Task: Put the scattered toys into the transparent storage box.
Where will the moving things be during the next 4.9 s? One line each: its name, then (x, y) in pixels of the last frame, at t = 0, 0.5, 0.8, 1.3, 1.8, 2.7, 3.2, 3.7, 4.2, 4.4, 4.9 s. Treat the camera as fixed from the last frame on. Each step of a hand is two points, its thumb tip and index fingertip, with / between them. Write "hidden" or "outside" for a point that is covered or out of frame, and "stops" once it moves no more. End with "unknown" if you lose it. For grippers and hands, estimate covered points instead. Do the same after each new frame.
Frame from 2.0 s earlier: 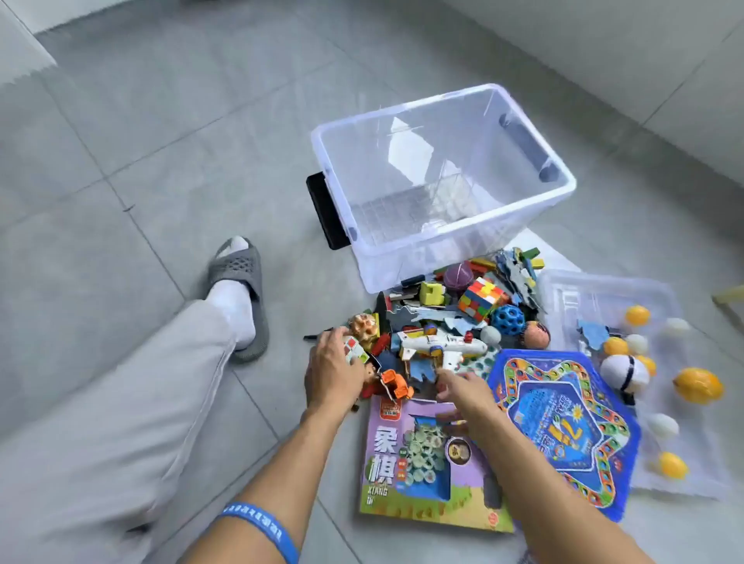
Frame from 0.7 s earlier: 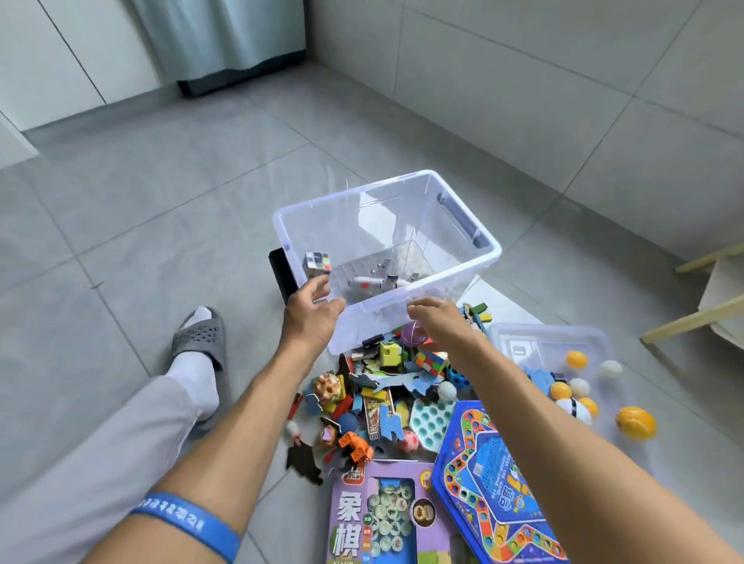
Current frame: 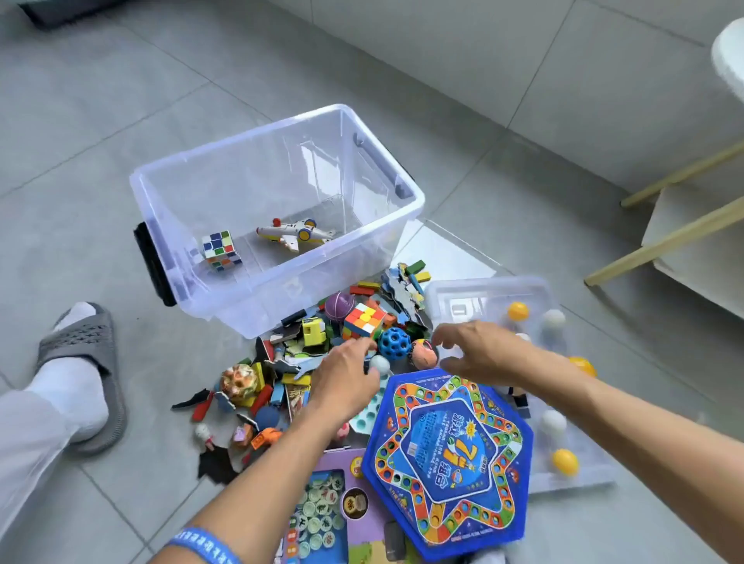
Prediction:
blue ball with holes: (394, 343) (392, 364) (333, 319) (266, 223) stops
peach ball with print: (424, 355) (423, 354) (416, 334) (256, 253) stops
yellow-green toy cube: (314, 333) (314, 333) (314, 333) (314, 333) (316, 324) (233, 270) stops
bright stickerless puzzle cube: (365, 322) (365, 322) (365, 322) (365, 322) (364, 328) (327, 267) stops
orange and cream patterned ball: (239, 381) (239, 381) (239, 381) (239, 381) (239, 381) (242, 374) (254, 379) (234, 233) (288, 275) stops
purple ball: (339, 306) (339, 306) (339, 306) (339, 306) (339, 306) (339, 306) (353, 317) (313, 214) (290, 212) stops
small yellow basketball: (580, 367) (580, 367) (580, 367) (580, 367) (580, 367) (580, 367) (580, 367) (580, 367) (580, 367) (580, 367) (557, 371)
left hand: (374, 366)/(373, 340) (380, 372)/(385, 336) (347, 325)/(321, 283) (275, 291)/(270, 271) (301, 345)/(319, 314) (227, 379)/(221, 364) (258, 379)/(238, 351) (230, 233)/(191, 212) (455, 387)/(449, 347) (510, 394)/(508, 353) (528, 387)/(526, 356)
right hand: (438, 358)/(435, 340) (416, 358)/(429, 345) (399, 341)/(422, 327) (340, 254)/(347, 247) (348, 335)/(362, 305) (351, 300)/(349, 291) (335, 326)/(342, 302) (309, 224)/(320, 213) (518, 411)/(514, 403) (581, 417)/(586, 401) (565, 380)/(572, 354)

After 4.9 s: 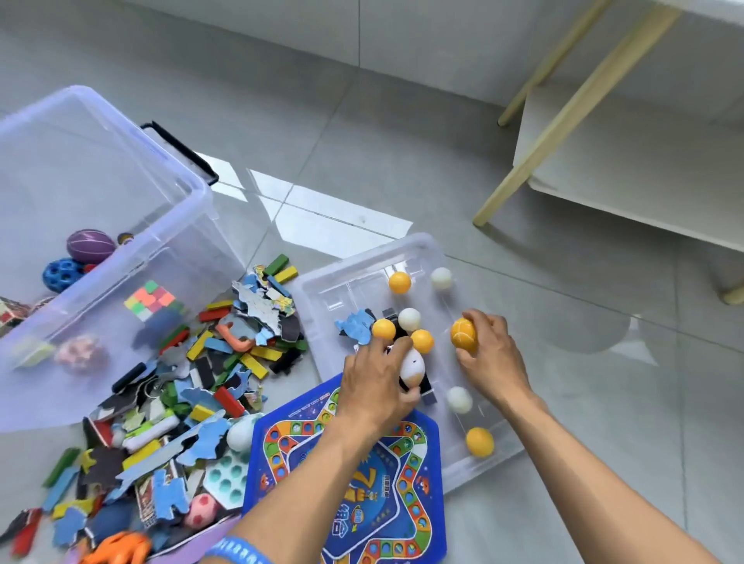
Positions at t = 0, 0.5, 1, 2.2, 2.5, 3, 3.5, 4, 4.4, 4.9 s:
white capsule ball with black band: (408, 366) (105, 379) (19, 327) stops
small yellow basketball: (465, 334) (208, 308) (117, 292) stops
orange ping-pong ball: (479, 442) hidden hidden (479, 378) (441, 385) (366, 399) hidden hidden hidden hidden
white ping-pong ball: (459, 400) (459, 400) hidden hidden hidden (269, 409) outside hidden hidden hidden
orange ping-pong ball: (382, 330) (382, 330) (382, 330) (382, 330) (350, 343) (277, 371) outside hidden hidden hidden
orange ping-pong ball: (421, 341) (421, 341) (421, 341) (421, 341) (400, 349) (354, 368) outside hidden hidden hidden
white ping-pong ball: (409, 319) (409, 319) (409, 319) (409, 319) (413, 318) (357, 334) outside hidden hidden hidden
orange ping-pong ball: (399, 281) (399, 281) (399, 281) (399, 281) (399, 281) (399, 281) (399, 281) (399, 281) (399, 281) (408, 316)
white ping-pong ball: (441, 278) (441, 278) (441, 278) (441, 278) (441, 278) (441, 278) (441, 278) (441, 278) (441, 278) (371, 289)
left hand: (411, 379)/(404, 341) outside outside (408, 358)/(412, 354) (387, 341)/(396, 327) (253, 360)/(275, 361) outside (127, 327)/(159, 318) (348, 320)/(345, 300) (359, 345)/(360, 320)
right hand: (462, 350)/(466, 316) (70, 338)/(103, 307) (116, 326)/(135, 320) (457, 360)/(457, 343) (409, 338)/(403, 307) (336, 339)/(333, 319) outside (307, 318)/(297, 318) (404, 302)/(431, 255) (391, 326)/(391, 313)

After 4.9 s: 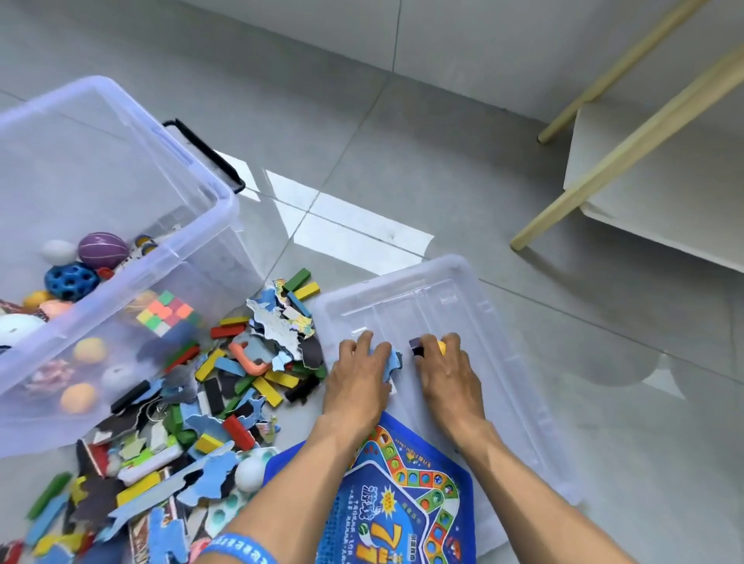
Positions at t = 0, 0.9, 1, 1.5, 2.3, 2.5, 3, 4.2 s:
orange ping-pong ball: (439, 347) (123, 344) (21, 220) outside hidden hidden hidden hidden
white ping-pong ball: (405, 321) (141, 366) (11, 265) hidden hidden hidden hidden hidden
light blue puzzle piece: (392, 363) outside outside hidden hidden hidden hidden hidden
pale blue-white ball: (251, 473) (251, 473) (251, 473) (251, 473) (186, 424) (166, 409) (109, 366) (22, 264)
pink spotted ball: (200, 559) (200, 559) (200, 559) (200, 559) (128, 465) (106, 437) (40, 349) outside
long gray-blue flat toy: (151, 498) (151, 498) (151, 498) (151, 498) (151, 498) (151, 498) (151, 498) (126, 487)
green and white toy: (149, 462) (149, 462) (149, 462) (149, 462) (149, 462) (149, 462) (149, 462) (193, 442)
left hand: (385, 377)/(387, 349) outside outside outside outside outside outside (136, 511)/(129, 501)
right hand: (420, 356)/(421, 342) (55, 307)/(40, 332) outside (143, 497)/(156, 490) outside/(185, 560) outside/(188, 548) outside (163, 470)/(188, 455)

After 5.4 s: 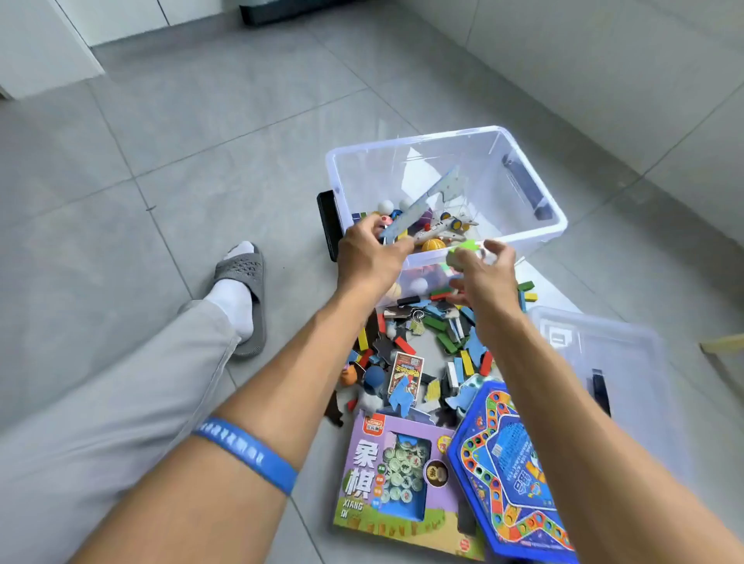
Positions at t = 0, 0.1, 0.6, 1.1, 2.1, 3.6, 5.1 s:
long gray-blue flat toy: (421, 206) (424, 187) (416, 216) (416, 216) hidden hidden hidden
green and white toy: (465, 251) (442, 229) (446, 223) stops
playing card box: (405, 376) (405, 376) (405, 376) (402, 377) (437, 215) (427, 221) (427, 221)
dark blue ball: (374, 377) (374, 377) (374, 377) (377, 378) (409, 209) (396, 232) hidden
small round orange toy: (348, 374) (348, 374) hidden hidden (397, 185) (389, 208) (389, 208)
left hand: (409, 239)/(399, 246) (409, 225)/(399, 228) (362, 385)/(361, 371) (382, 384)/(366, 359) (394, 233)/(376, 207) (380, 387)/(383, 367) (397, 353)/(385, 326)
right hand: (458, 251)/(475, 242) (454, 230)/(473, 218) (406, 383)/(428, 373) (386, 390)/(414, 388) (450, 207)/(454, 217) (391, 366)/(388, 370) (479, 351)/(498, 330)

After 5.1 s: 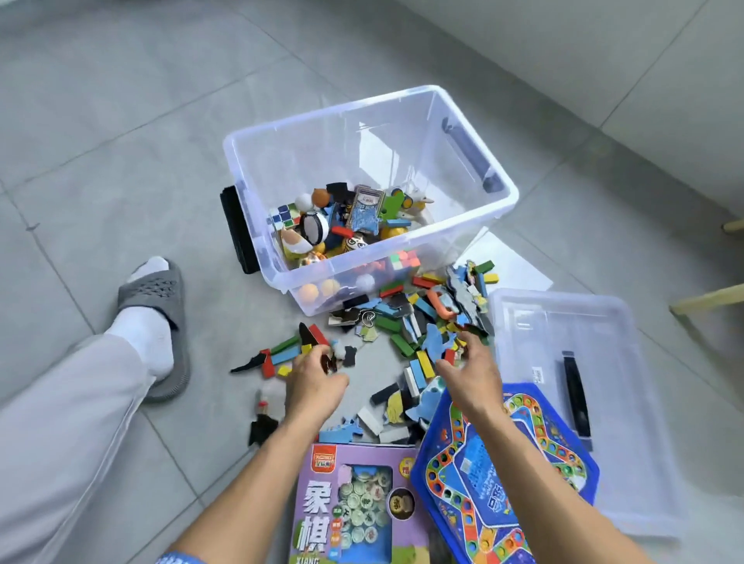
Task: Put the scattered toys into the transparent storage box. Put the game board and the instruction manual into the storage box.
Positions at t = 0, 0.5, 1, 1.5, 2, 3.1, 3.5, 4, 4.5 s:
bunch of dominoes and puzzle pieces: hidden (399, 349) (415, 360) (402, 207) (346, 218) hidden hidden hidden hidden
bunch of small flat toy pieces: (329, 363) (363, 354) (352, 375) (314, 259) (324, 241) hidden hidden hidden hidden
blue hexagonal game board: (502, 477) (502, 477) (502, 477) (502, 477) (502, 477) (528, 451) (599, 412) (602, 406) (602, 406)
mint octagonal pop-it toy: (432, 401) (432, 401) (432, 401) (432, 401) (432, 401) (432, 401) (437, 414) (445, 414) (418, 379)
left hand: (341, 373)/(326, 341) (374, 370)/(364, 348) (369, 375)/(365, 347) (323, 239)/(309, 222) (312, 381)/(318, 380) (447, 451)/(446, 425) (413, 414)/(407, 404) (428, 424)/(424, 421) (402, 412)/(396, 406)
right hand: (434, 358)/(455, 328) (399, 365)/(398, 334) (405, 356)/(413, 333) (395, 184)/(387, 185) (420, 368)/(411, 374) (597, 488)/(591, 505) (612, 487)/(609, 485) (461, 439)/(474, 432) (436, 401)/(454, 406)

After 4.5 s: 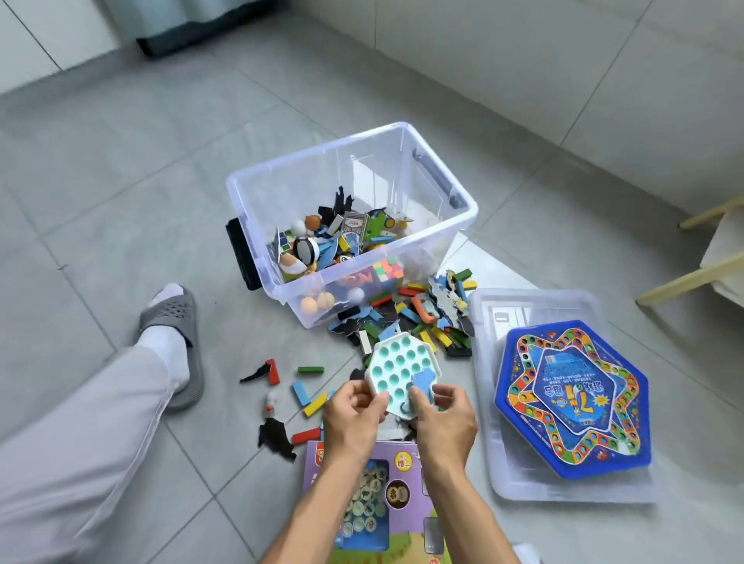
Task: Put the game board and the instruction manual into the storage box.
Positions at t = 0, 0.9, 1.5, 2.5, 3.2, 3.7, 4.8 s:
mint octagonal pop-it toy: (402, 372) (307, 212) (300, 266) stops
transparent storage box: (351, 221) (351, 221) (351, 221) (321, 243) stops
left hand: (385, 395)/(380, 391) (260, 224)/(276, 241) (287, 364)/(291, 351) (303, 323)/(313, 285) (401, 369)/(408, 348) (380, 388)/(389, 378) (372, 400)/(354, 345)
right hand: (415, 385)/(431, 390) (403, 208)/(401, 223) (402, 425)/(394, 425) (429, 415)/(424, 405) (433, 290)/(441, 281) (454, 336)/(457, 327) (403, 382)/(414, 344)

